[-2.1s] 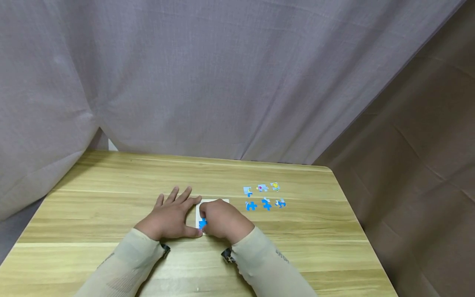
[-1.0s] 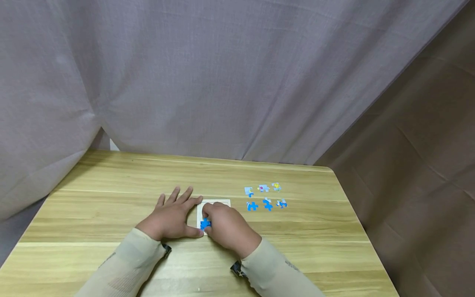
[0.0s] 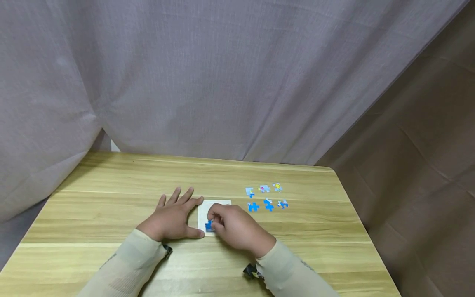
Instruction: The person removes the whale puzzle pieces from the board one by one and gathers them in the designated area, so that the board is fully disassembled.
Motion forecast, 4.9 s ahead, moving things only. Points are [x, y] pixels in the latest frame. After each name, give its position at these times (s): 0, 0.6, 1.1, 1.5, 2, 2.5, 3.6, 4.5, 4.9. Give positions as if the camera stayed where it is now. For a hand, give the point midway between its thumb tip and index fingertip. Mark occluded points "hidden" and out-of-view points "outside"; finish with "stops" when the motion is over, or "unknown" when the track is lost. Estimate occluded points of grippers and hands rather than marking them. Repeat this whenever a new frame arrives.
blue corner puzzle piece: [209, 226] [228, 218] [245, 211] [256, 213] [256, 219] stops
right hand: [219, 221] [237, 212] [255, 206] [267, 208] [266, 213] [265, 214] [265, 212] [244, 209] [229, 217]

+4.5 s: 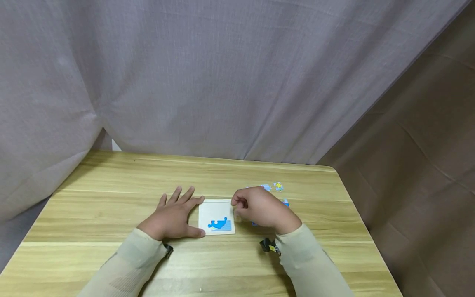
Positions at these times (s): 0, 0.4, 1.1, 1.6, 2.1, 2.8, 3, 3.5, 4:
right hand: [244, 209] [230, 216] [221, 225] [222, 224] [223, 225] [223, 224] [223, 225] [223, 221] [225, 221]

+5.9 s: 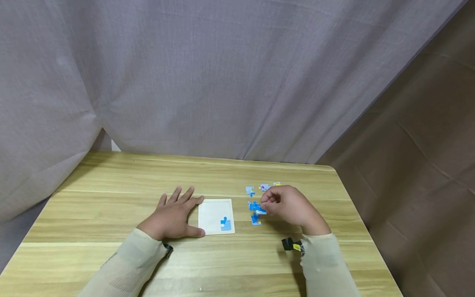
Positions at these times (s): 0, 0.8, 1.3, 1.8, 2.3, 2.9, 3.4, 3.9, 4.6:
blue edge puzzle piece: [260, 210] [272, 214] [272, 218] stops
right hand: [270, 206] [282, 211] [284, 214] [284, 214] [284, 215] [275, 210] [246, 217] [235, 225] [233, 224]

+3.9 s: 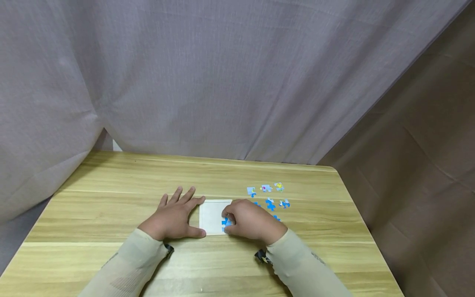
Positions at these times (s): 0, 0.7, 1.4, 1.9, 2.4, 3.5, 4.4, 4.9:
pale blue corner puzzle piece: [226, 224] [227, 224] [227, 224] [225, 225] [222, 226] [275, 209] [289, 215] [291, 217]
right hand: [236, 226] [234, 225] [233, 225] [233, 223] [232, 224] [284, 204] [297, 210] [300, 213]

